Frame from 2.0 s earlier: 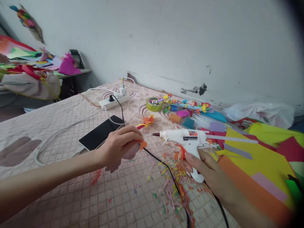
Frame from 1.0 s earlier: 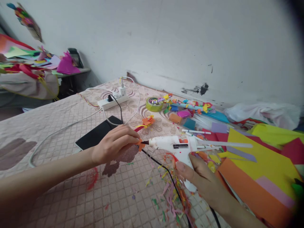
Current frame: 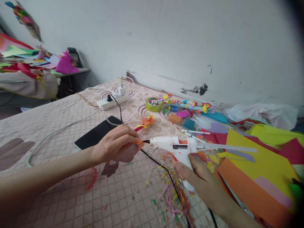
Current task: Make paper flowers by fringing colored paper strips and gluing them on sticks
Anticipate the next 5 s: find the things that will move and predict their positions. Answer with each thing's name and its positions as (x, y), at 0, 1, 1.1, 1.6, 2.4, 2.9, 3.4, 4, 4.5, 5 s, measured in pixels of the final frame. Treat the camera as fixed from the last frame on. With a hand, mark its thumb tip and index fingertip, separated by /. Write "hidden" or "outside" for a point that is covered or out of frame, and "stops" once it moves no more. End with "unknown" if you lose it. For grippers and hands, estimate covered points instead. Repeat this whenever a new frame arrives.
white hot glue gun: (179, 148) (175, 149) (179, 146) (185, 142) stops
small orange paper flower: (140, 144) (138, 144) (139, 143) (144, 120) (146, 118) (146, 117) (145, 118) (146, 120) stops
left hand: (133, 143)/(140, 143) (133, 142)/(140, 143) (133, 140)/(139, 141) (141, 118)/(140, 118) (146, 116)/(144, 115) (144, 114)/(145, 115) (143, 117)/(144, 118) (145, 119)/(144, 119) stops
right hand: (176, 162)/(178, 173) (173, 162)/(179, 176) (175, 160)/(180, 173) (181, 153)/(180, 162) (181, 154)/(178, 159) (181, 154)/(177, 159) (181, 155)/(180, 163) (181, 155)/(178, 158) (181, 155)/(180, 162) (181, 155)/(177, 159)

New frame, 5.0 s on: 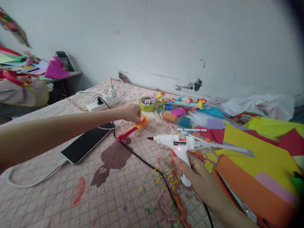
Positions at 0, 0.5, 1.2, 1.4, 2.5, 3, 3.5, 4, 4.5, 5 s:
white hot glue gun: (179, 144) (178, 144) (166, 133) stops
red and yellow scissors: (246, 208) (246, 208) (246, 208) (246, 208) (246, 208) (246, 208) (246, 208) (246, 208) (258, 219) (281, 219)
left hand: (139, 122)/(139, 119) (133, 114)/(131, 109) (120, 172)/(120, 174) (119, 174)/(122, 175) (116, 194)/(101, 208) (135, 198)/(121, 205) (142, 176)/(129, 181) outside outside outside
right hand: (175, 158)/(172, 162) (175, 157)/(170, 158) (162, 140)/(164, 139) (165, 142)/(166, 142) unknown

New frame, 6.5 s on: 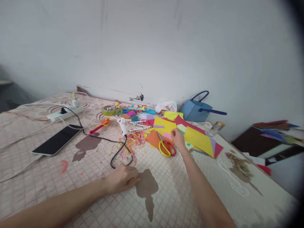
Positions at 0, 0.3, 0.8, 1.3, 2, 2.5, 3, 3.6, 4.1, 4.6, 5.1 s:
pink paper piece: (168, 136) (167, 135) (159, 134) (141, 147) (142, 148) (140, 152) (139, 154) stops
left hand: (138, 179)/(131, 184) (138, 179)/(131, 184) (142, 161)/(135, 164) (137, 148)/(134, 151) (138, 156)/(139, 155) (138, 153)/(136, 155) (139, 152)/(136, 148) (139, 154)/(135, 159) (139, 154)/(135, 157) (139, 157)/(135, 160) (141, 156)/(137, 159)
right hand: (170, 133)/(171, 131) (168, 130)/(169, 128) (164, 136)/(161, 135) (147, 151)/(148, 142) (145, 154)/(145, 153) (143, 153)/(144, 154) (144, 153)/(146, 153) (143, 153)/(143, 153) (142, 154)/(142, 155) (141, 157)/(142, 161) (141, 156)/(142, 161)

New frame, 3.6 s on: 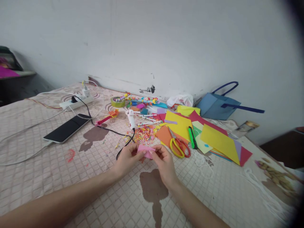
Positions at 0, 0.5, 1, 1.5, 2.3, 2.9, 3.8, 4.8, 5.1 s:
pink paper piece: (146, 151) (144, 152) (144, 155) (145, 152) (145, 152) (148, 148) (148, 157) (138, 144) (135, 140)
left hand: (146, 151)/(141, 156) (147, 152)/(142, 154) (147, 154)/(141, 157) (149, 154)/(144, 157) (145, 144)/(143, 153) (151, 158)/(144, 163) (146, 153)/(146, 154) (141, 142)/(140, 145) (139, 139)/(138, 141)
right hand: (151, 151)/(152, 151) (150, 151)/(150, 152) (149, 155)/(150, 159) (149, 154)/(150, 159) (149, 152)/(151, 158) (152, 150)/(153, 156) (148, 157)/(148, 160) (175, 144)/(181, 142) (176, 140)/(182, 139)

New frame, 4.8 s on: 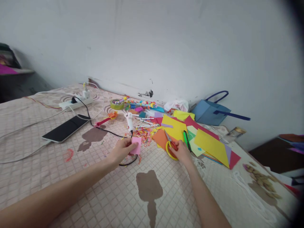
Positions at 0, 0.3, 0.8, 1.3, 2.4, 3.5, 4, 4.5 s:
red and yellow scissors: (170, 142) (171, 139) (148, 149) (151, 151) (139, 160) (142, 159) stops
pink paper piece: (136, 145) (134, 142) (140, 152) (133, 133) (132, 130) (133, 134) stops
left hand: (139, 143)/(138, 146) (138, 140)/(136, 142) (144, 150)/(141, 152) (133, 135)/(132, 137) (131, 133)/(131, 134) (135, 138)/(132, 140) stops
right hand: (170, 146)/(176, 145) (171, 143)/(177, 142) (139, 159)/(145, 156) (157, 154)/(144, 160) (152, 158)/(131, 178) (152, 157)/(138, 176) stops

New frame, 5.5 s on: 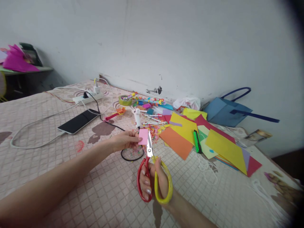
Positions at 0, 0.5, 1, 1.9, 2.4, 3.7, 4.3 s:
red and yellow scissors: (150, 156) (152, 155) (181, 139) stops
pink paper piece: (143, 137) (144, 139) (145, 139) (149, 140) (154, 155) (149, 151) (149, 151)
left hand: (143, 140)/(140, 142) (143, 142)/(139, 144) (146, 142)/(142, 144) (148, 143)/(143, 145) (150, 155)/(153, 153) (156, 158)/(150, 159) (155, 158)/(150, 160)
right hand: (158, 157)/(144, 173) (159, 156)/(146, 171) (180, 143)/(183, 140) (175, 137)/(175, 138) (158, 147)/(158, 152) (154, 151)/(154, 157) (154, 152)/(153, 157)

